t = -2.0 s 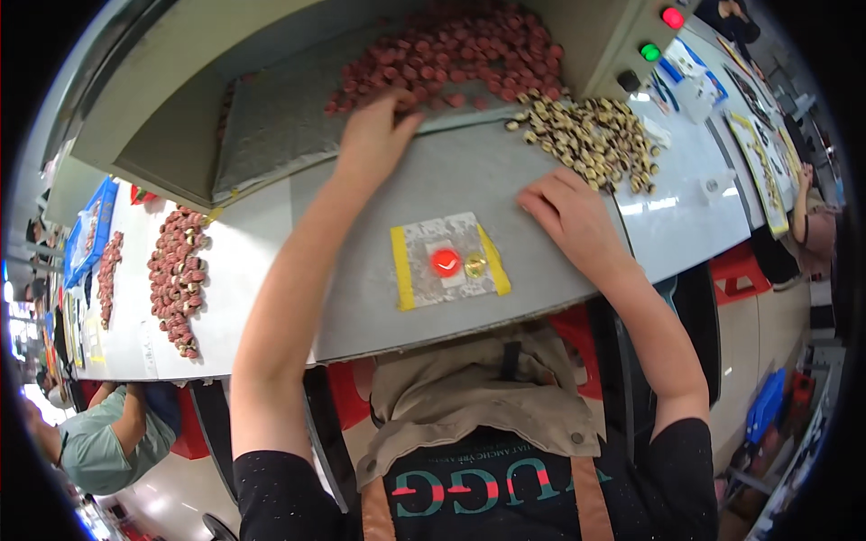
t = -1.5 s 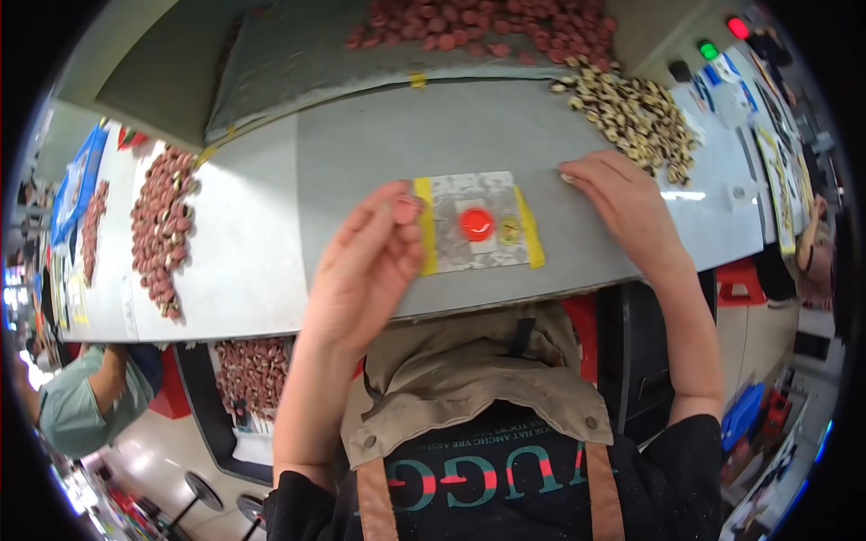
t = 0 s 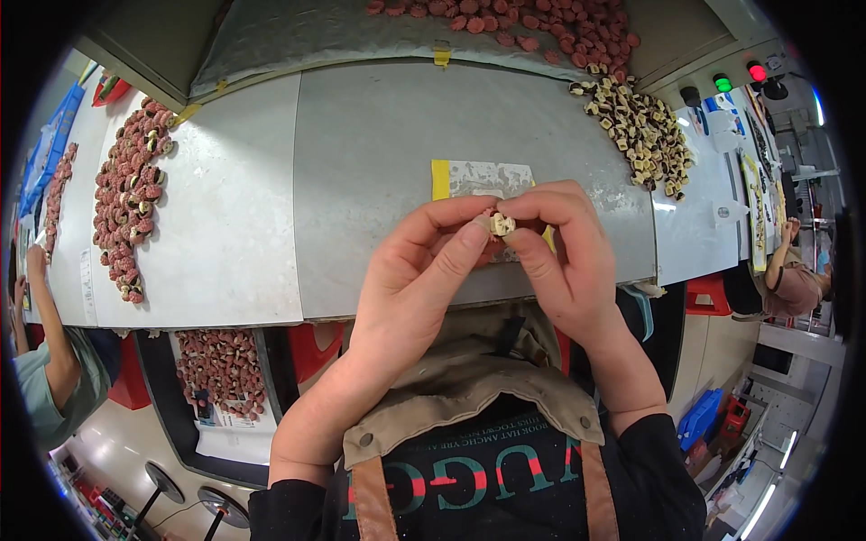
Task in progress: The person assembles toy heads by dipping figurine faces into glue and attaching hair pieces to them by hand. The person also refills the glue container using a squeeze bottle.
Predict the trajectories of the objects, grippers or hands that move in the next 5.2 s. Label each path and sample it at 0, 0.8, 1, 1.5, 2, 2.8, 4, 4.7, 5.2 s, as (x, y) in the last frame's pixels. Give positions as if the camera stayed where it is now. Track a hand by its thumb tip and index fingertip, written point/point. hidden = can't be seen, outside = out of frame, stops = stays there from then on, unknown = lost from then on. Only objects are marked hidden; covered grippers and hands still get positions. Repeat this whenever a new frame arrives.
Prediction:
pink toy hair piece: (487, 225) (505, 255) hidden hidden hidden hidden hidden hidden hidden
cream figurine face: (502, 225) (513, 259) (517, 264) hidden hidden hidden hidden hidden hidden
cream figurine face: hidden hidden hidden hidden (581, 88) (588, 135) (544, 213) (534, 213) (492, 216)
left hand: (477, 229)/(489, 201) (513, 274)/(489, 194) (513, 277)/(502, 205) (138, 190)/(129, 175) (487, 29)/(474, 12) (386, 151)/(393, 119) (448, 208)/(466, 173) (458, 214)/(480, 188) (475, 233)/(469, 199)
right hand: (513, 233)/(514, 204) (492, 270)/(512, 244) (507, 270)/(511, 238) (654, 201)/(653, 192) (589, 97)/(595, 85) (593, 152)/(587, 131) (566, 208)/(559, 189) (544, 225)/(535, 202) (505, 229)/(503, 196)

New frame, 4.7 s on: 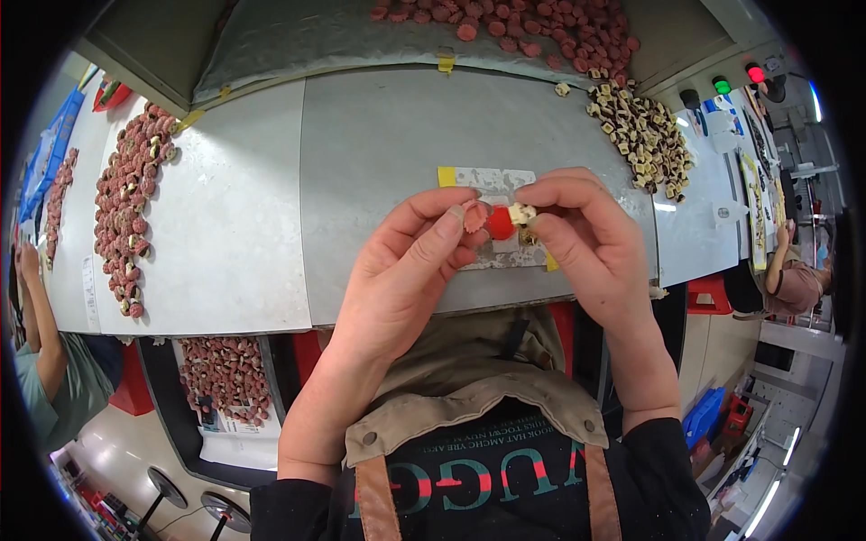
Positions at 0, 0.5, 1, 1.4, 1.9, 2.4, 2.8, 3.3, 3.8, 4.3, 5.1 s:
cream figurine face: (521, 214) (479, 218) (521, 225) hidden hidden hidden hidden hidden hidden hidden hidden
bunch of assembled toy heads: hidden hidden (69, 279) (69, 279) (69, 279) (90, 210) (80, 266) (95, 340) hidden hidden hidden
bunch of assembled toy heads: hidden hidden hidden hidden hidden hidden hidden (147, 155) (147, 155) (170, 146) (155, 329)
left hand: (444, 216)/(467, 191) (463, 234)/(456, 201) (523, 240)/(500, 183) (412, 203)/(401, 177) (102, 182)/(92, 177) (141, 125)/(143, 120) (121, 173)/(123, 174) (118, 248)/(121, 246) (116, 317)/(114, 312) (175, 105)/(179, 95) (125, 307)/(126, 296)
right hand: (531, 226)/(521, 203) (493, 231)/(489, 199) (519, 231)/(520, 206) (536, 229)/(534, 183) (414, 328)/(391, 298) (348, 358)/(328, 347) (350, 352)/(335, 345) (360, 349)/(343, 344) (356, 351)/(341, 345) (360, 366)/(348, 356) (349, 361)/(335, 353)

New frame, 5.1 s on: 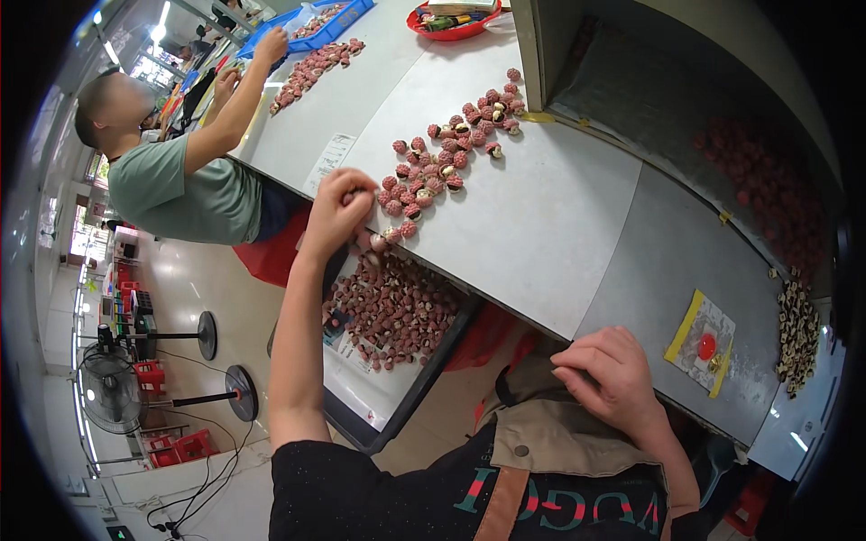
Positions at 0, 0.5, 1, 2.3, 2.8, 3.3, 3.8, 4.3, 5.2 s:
cream figurine face: hidden hidden hidden (737, 346) (739, 346) (700, 348) (689, 334) (700, 340) (689, 333)
left hand: (365, 197)/(372, 190) (442, 215)/(401, 156) (514, 141)/(511, 100) (734, 197)/(732, 182) (722, 187)/(721, 170) (672, 308)/(685, 290) (663, 303)/(682, 291) (661, 305)/(677, 293) (675, 334)/(681, 312)
right hand: (562, 374)/(565, 362) (570, 381)/(572, 370) (661, 441)/(666, 432) (735, 356)/(737, 341) (741, 353)/(745, 342) (708, 359)/(715, 343) (692, 348)/(698, 333) (705, 355)/(708, 334) (687, 343)/(700, 327)

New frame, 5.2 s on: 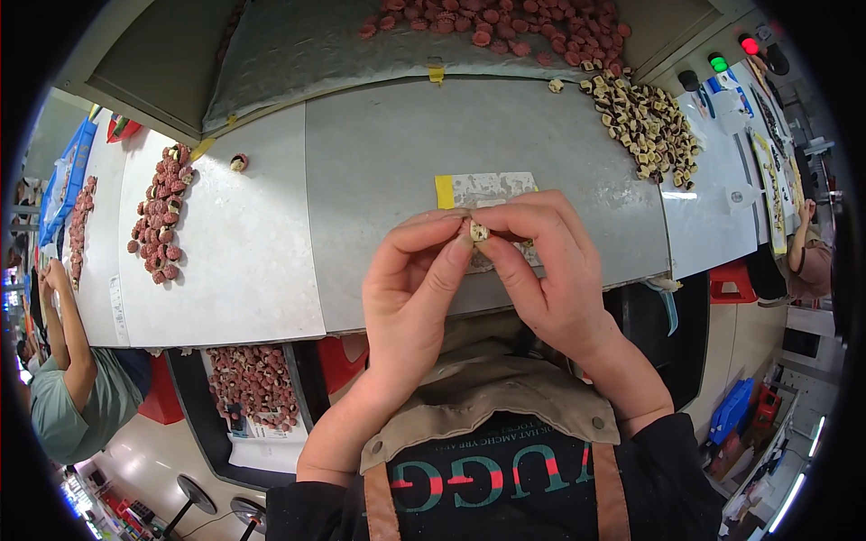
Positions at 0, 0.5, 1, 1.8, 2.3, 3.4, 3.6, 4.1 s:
pink toy hair piece: (465, 227) (491, 248) hidden hidden hidden hidden hidden hidden
cream figurine face: (479, 231) (500, 252) hidden hidden hidden hidden hidden hidden
pink toy hair piece: hidden hidden hidden hidden (394, 160) (456, 203) (449, 196) (472, 209)
cream figurine face: (555, 85) (555, 85) (555, 85) (559, 86) (567, 166) (501, 226) (496, 233) (510, 216)
left hand: (459, 247)/(452, 216) (498, 265)/(464, 201) (365, 156)/(359, 133) (387, 33)/(373, 25) (396, 165)/(402, 136) (427, 206)/(440, 167) (427, 205)/(442, 167) (444, 212)/(465, 184)
right hand: (489, 241)/(486, 217) (488, 268)/(486, 235) (525, 253)/(524, 196) (574, 94)/(569, 82) (577, 166)/(568, 152) (523, 236)/(504, 214) (517, 243)/(496, 219) (523, 225)/(502, 197)

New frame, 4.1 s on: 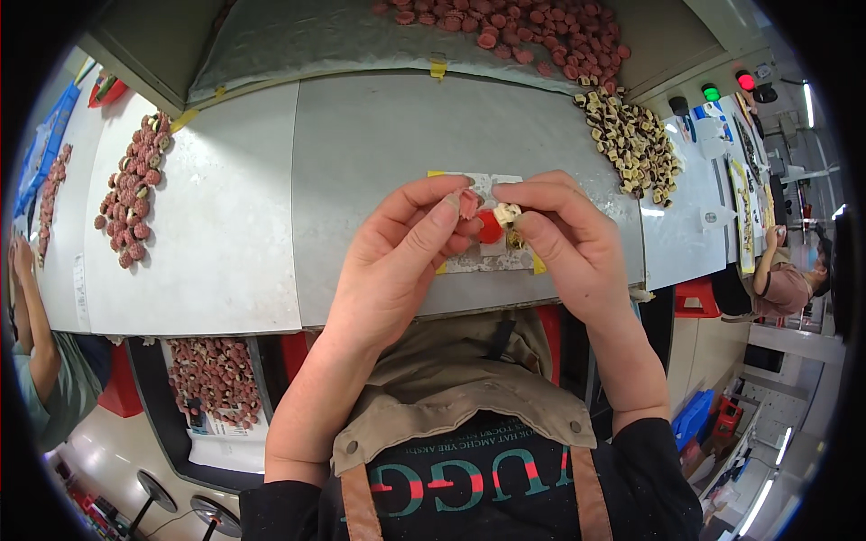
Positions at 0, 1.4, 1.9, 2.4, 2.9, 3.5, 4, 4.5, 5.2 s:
pink toy hair piece: (468, 204) (487, 236) hidden hidden hidden hidden hidden hidden hidden
cream figurine face: (506, 214) (503, 242) hidden hidden hidden hidden hidden hidden hidden
pink toy hair piece: hidden hidden hidden hidden (392, 112) (446, 212) (442, 215) (443, 214) (467, 222)
cream figurine face: hidden hidden hidden (590, 177) (581, 208) (576, 219) (489, 225) (493, 220) (482, 227)
left hand: (442, 205)/(461, 179) (496, 252)/(474, 180) (211, 164)/(210, 140) (499, 48)/(487, 34) (401, 114)/(406, 95) (419, 210)/(444, 184) (418, 218)/(437, 183) (422, 216)/(437, 183) (459, 240)/(455, 209)
right hand: (518, 224)/(500, 195) (479, 251)/(497, 227) (617, 169)/(622, 153) (592, 186)/(593, 172) (585, 218)/(583, 201) (582, 229)/(579, 212) (503, 233)/(497, 214) (508, 231)/(502, 212) (487, 235)/(493, 208)

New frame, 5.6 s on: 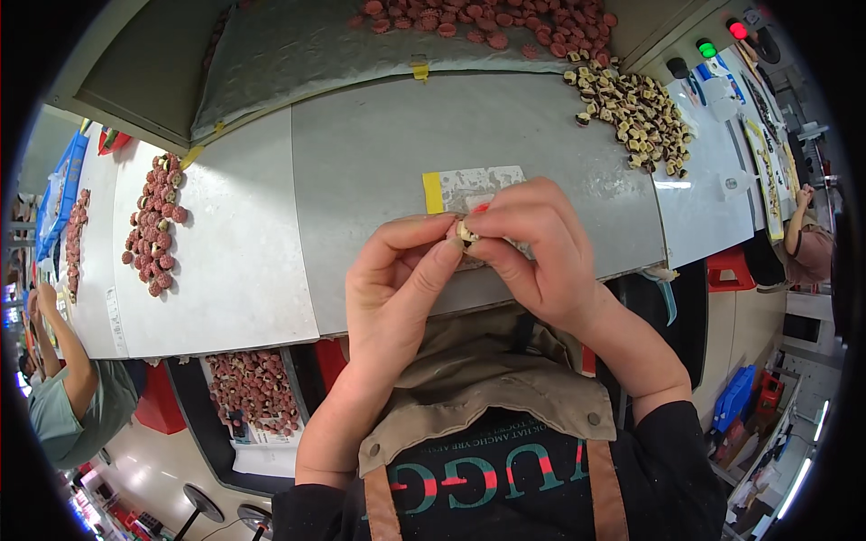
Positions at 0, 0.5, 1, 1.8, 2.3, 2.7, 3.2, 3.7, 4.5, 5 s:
pink toy hair piece: (453, 231) (479, 249) (487, 250) hidden hidden hidden hidden hidden hidden hidden
cream figurine face: (467, 233) (490, 251) (496, 252) hidden hidden hidden hidden hidden hidden hidden
cream figurine face: hidden hidden hidden (576, 140) (573, 149) (514, 208) (485, 221) (488, 223) (472, 219) (452, 220)
left hand: (446, 249)/(442, 216) (468, 260)/(453, 200) (496, 267)/(463, 193) (497, 51)/(497, 33) (402, 85)/(406, 68) (346, 179)/(346, 152) (403, 226)/(425, 192) (400, 232)/(425, 196) (402, 230)/(427, 203) (432, 241)/(427, 209)
right hand: (474, 244)/(479, 216) (471, 273)/(477, 229) (480, 266)/(482, 237) (588, 152)/(583, 133) (581, 158)/(578, 142) (535, 210)/(528, 193) (502, 227)/(493, 212) (507, 231)/(499, 216) (494, 228)/(477, 204) (464, 235)/(458, 209)

